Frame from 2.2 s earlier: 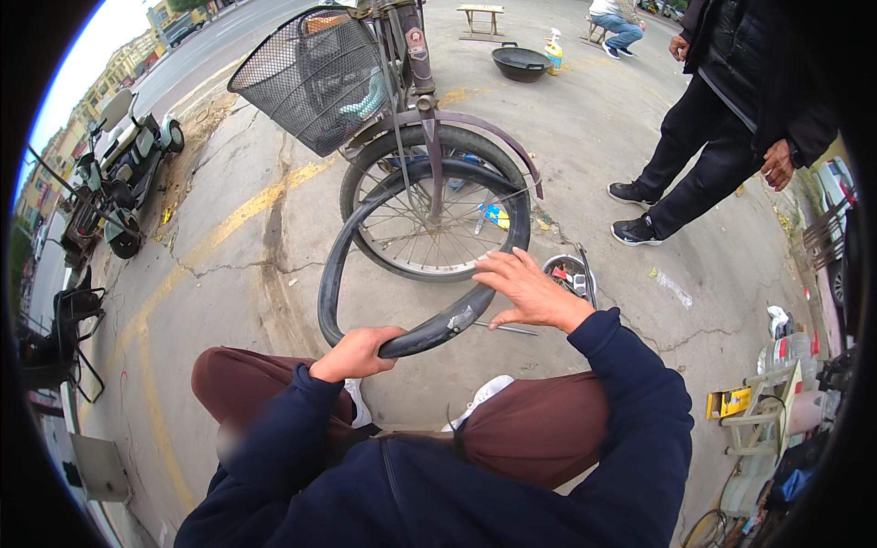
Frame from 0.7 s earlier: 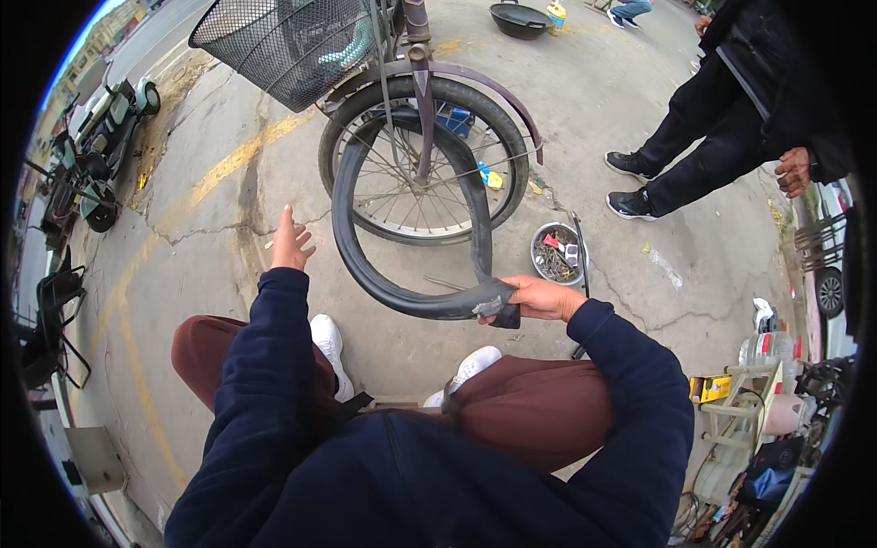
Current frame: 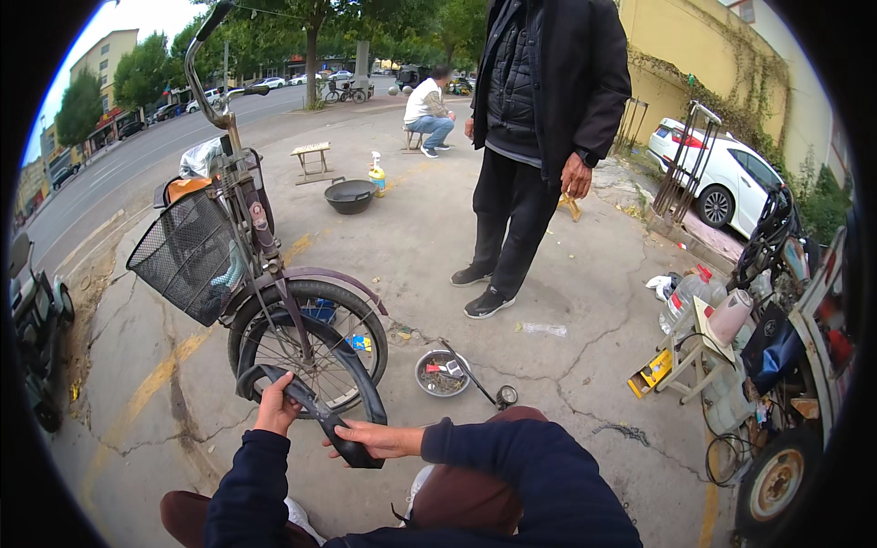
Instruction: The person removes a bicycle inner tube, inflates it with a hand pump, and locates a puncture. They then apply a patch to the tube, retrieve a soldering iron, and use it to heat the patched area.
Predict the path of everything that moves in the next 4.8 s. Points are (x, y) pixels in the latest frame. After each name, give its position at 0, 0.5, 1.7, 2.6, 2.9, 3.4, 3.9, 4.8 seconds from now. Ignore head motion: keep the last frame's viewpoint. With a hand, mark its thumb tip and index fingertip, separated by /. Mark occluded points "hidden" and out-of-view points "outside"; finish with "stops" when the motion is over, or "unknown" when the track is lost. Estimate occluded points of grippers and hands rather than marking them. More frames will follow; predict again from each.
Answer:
black bicycle inner tube: (315, 407) (315, 461) (307, 443) stops
left hand: (290, 371)/(288, 378) (310, 438)/(309, 440) (282, 472)/(281, 468) (312, 453)/(312, 454) (312, 468)/(311, 453) (341, 483)/(342, 467) (368, 519)/(367, 494) (354, 387)/(348, 397)
right hand: (336, 431)/(325, 433) (321, 485)/(321, 489) (426, 407)/(422, 398) (468, 503)/(472, 513) (460, 510)/(475, 518) (465, 521)/(484, 529) (460, 488)/(465, 481) unknown

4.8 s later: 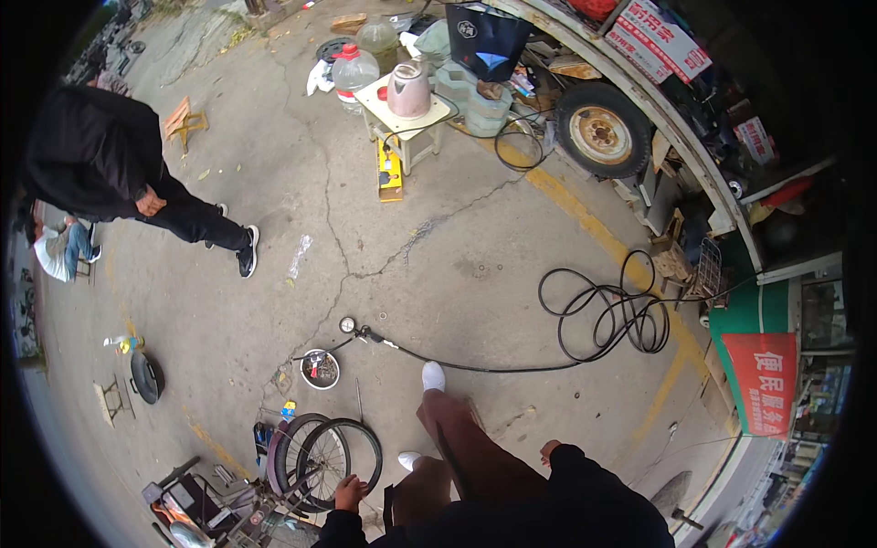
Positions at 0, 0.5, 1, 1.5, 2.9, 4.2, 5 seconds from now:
left hand: (354, 478)/(355, 474) (320, 394)/(321, 395) (400, 157)/(387, 149) (540, 134)/(534, 152) (662, 128)/(658, 132) (673, 127)/(671, 129) (734, 89)/(734, 101)
right hand: (540, 451)/(539, 460) (554, 370)/(555, 371) (530, 407)/(525, 412) (600, 313)/(594, 319) (742, 100)/(743, 104) (776, 105)/(773, 103) (742, 104)/(743, 101)

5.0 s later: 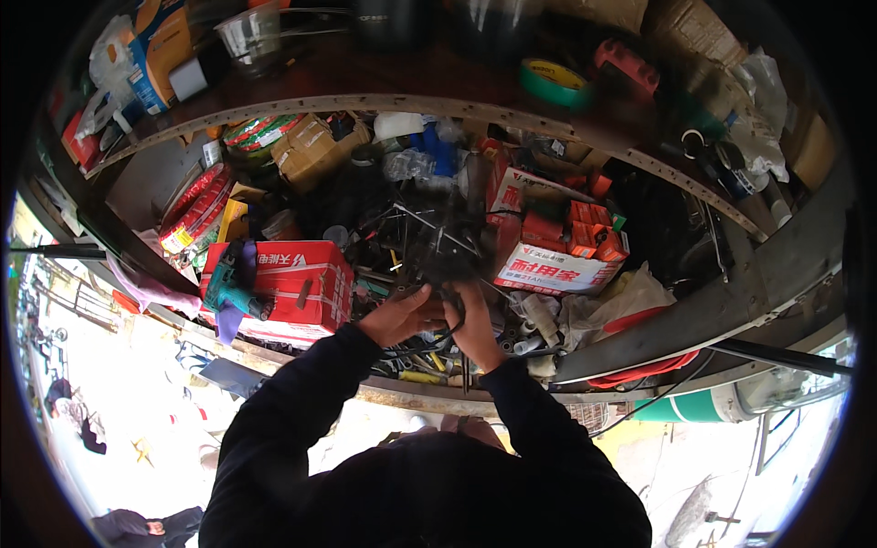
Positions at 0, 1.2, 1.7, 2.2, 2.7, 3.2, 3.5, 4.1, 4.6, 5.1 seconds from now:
red corded rotary tool: hidden hidden hidden hidden (544, 310) (261, 466) (245, 454) (303, 451) (325, 456) (325, 459)
black power adapter with cord: (436, 299) (411, 340) (425, 340) (405, 353) (355, 430) (324, 484) (325, 494) (334, 509) (349, 507) (346, 506)
left hand: (418, 280)/(440, 291) (394, 330)/(406, 328) (420, 338)/(415, 343) (413, 366)/(413, 357) (349, 464)/(349, 458) (320, 495)/(328, 496) (323, 517)/(328, 507) (341, 520)/(342, 517) (355, 515)/(357, 512) (353, 515)/(351, 511)
right hand: (447, 302)/(451, 285) (495, 326)/(494, 311) (529, 229)/(537, 205) (556, 219)/(566, 197) (545, 294)/(556, 265) (305, 438)/(266, 432) (274, 438)/(251, 427) (319, 448)/(311, 440) (338, 449)/(330, 446) (336, 450)/(326, 447)

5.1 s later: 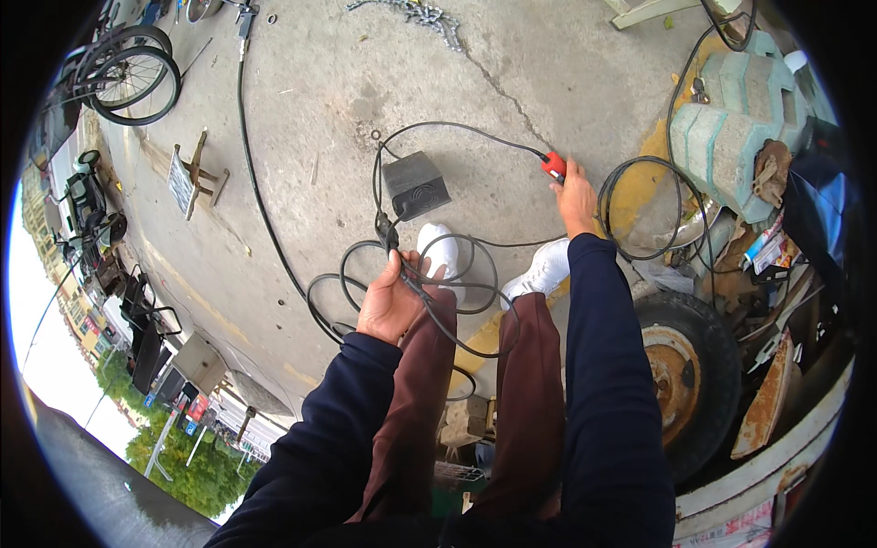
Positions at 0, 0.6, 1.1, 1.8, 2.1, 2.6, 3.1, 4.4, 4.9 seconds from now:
black power adapter with cord: (414, 185) (427, 161) (442, 195) stops
left hand: (390, 251)/(404, 255) (410, 210)/(432, 205) (444, 252)/(447, 248) (293, 221)/(300, 223) (248, 181)/(239, 164) (521, 370)/(543, 329) (489, 321)/(496, 319) (480, 320)/(494, 326) (541, 308)/(546, 319)
right hand: (557, 182)/(571, 160) (604, 362)/(591, 368) (625, 488)/(588, 499) (722, 489)/(701, 486) (667, 464)/(651, 444) (514, 399)/(540, 357) unknown

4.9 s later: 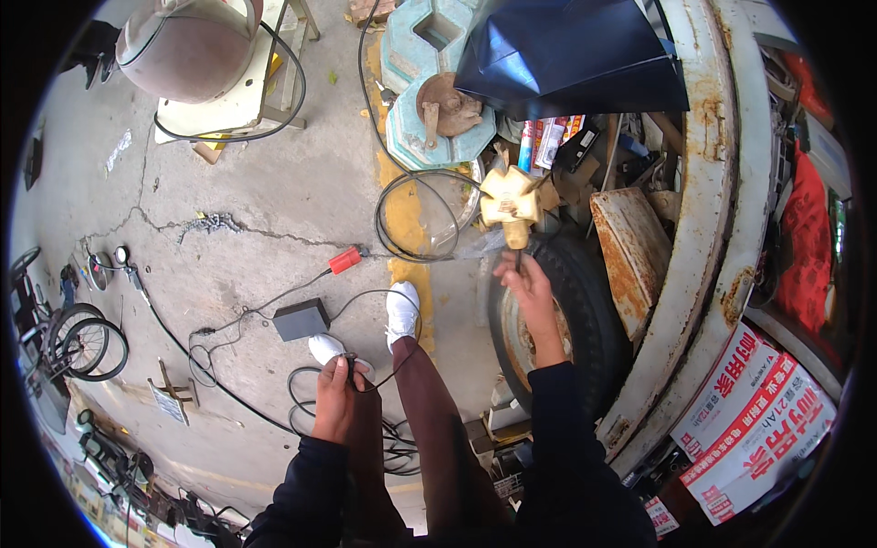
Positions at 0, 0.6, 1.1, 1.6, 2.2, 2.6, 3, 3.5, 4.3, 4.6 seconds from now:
red corded rotary tool: (344, 260) (344, 260) (344, 260) (344, 260) (344, 260) (337, 263) (356, 255) (160, 342) hidden hidden
yellow multi-outlet extension socket: (508, 200) (345, 292) (362, 314) (371, 334) (425, 222) stops
left hand: (339, 359)/(355, 361) (318, 349)/(331, 347) (325, 343)/(324, 335) (336, 364)/(334, 351) (375, 373)/(363, 357) (396, 395)/(392, 384) (393, 386)/(393, 376) (345, 455)/(349, 445) (329, 526)/(332, 519) (305, 538)/(308, 531)
right hand: (502, 258)/(502, 243) (354, 315)/(361, 266) (377, 314)/(376, 328) (378, 339)/(388, 352) (430, 226)/(435, 240) (351, 247)/(363, 255) (358, 235)/(360, 245) (177, 309)/(176, 291) unknown

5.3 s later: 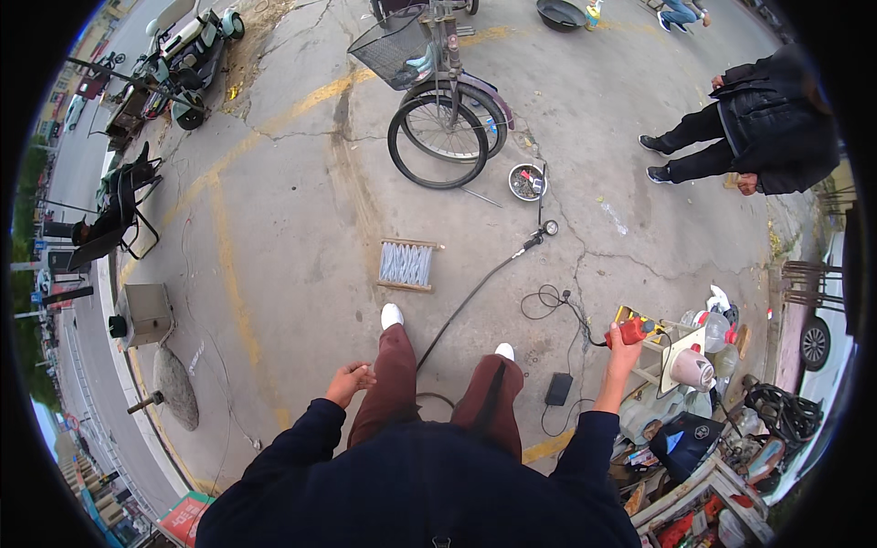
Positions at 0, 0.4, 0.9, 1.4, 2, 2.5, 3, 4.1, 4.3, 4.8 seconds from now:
black bicycle inner tube: (438, 185) (438, 185) (438, 185) (438, 185) (438, 185) (438, 185) (438, 185) (391, 187) (401, 186) (419, 191)
red corded rotary tool: (630, 332) (542, 304) (485, 198) (465, 184) (460, 154) (474, 178) (479, 195) (397, 209) (396, 207) (422, 195)
left hand: (363, 366)/(368, 364) (352, 295)/(355, 294) (411, 261)/(409, 262) (421, 279)/(407, 288) (426, 286)/(417, 291) (434, 203)/(433, 208) (383, 145)/(388, 150) (400, 137)/(405, 133) (425, 146)/(424, 141) (422, 158)/(424, 161)
right hand: (611, 326)/(626, 321) (529, 320)/(545, 314) (496, 239)/(500, 221) (478, 222)/(478, 207) (471, 186)/(480, 177) (484, 195)/(493, 184) (492, 214)/(499, 202) (407, 224)/(406, 213) (408, 229)/(406, 218) (426, 211)/(428, 203)

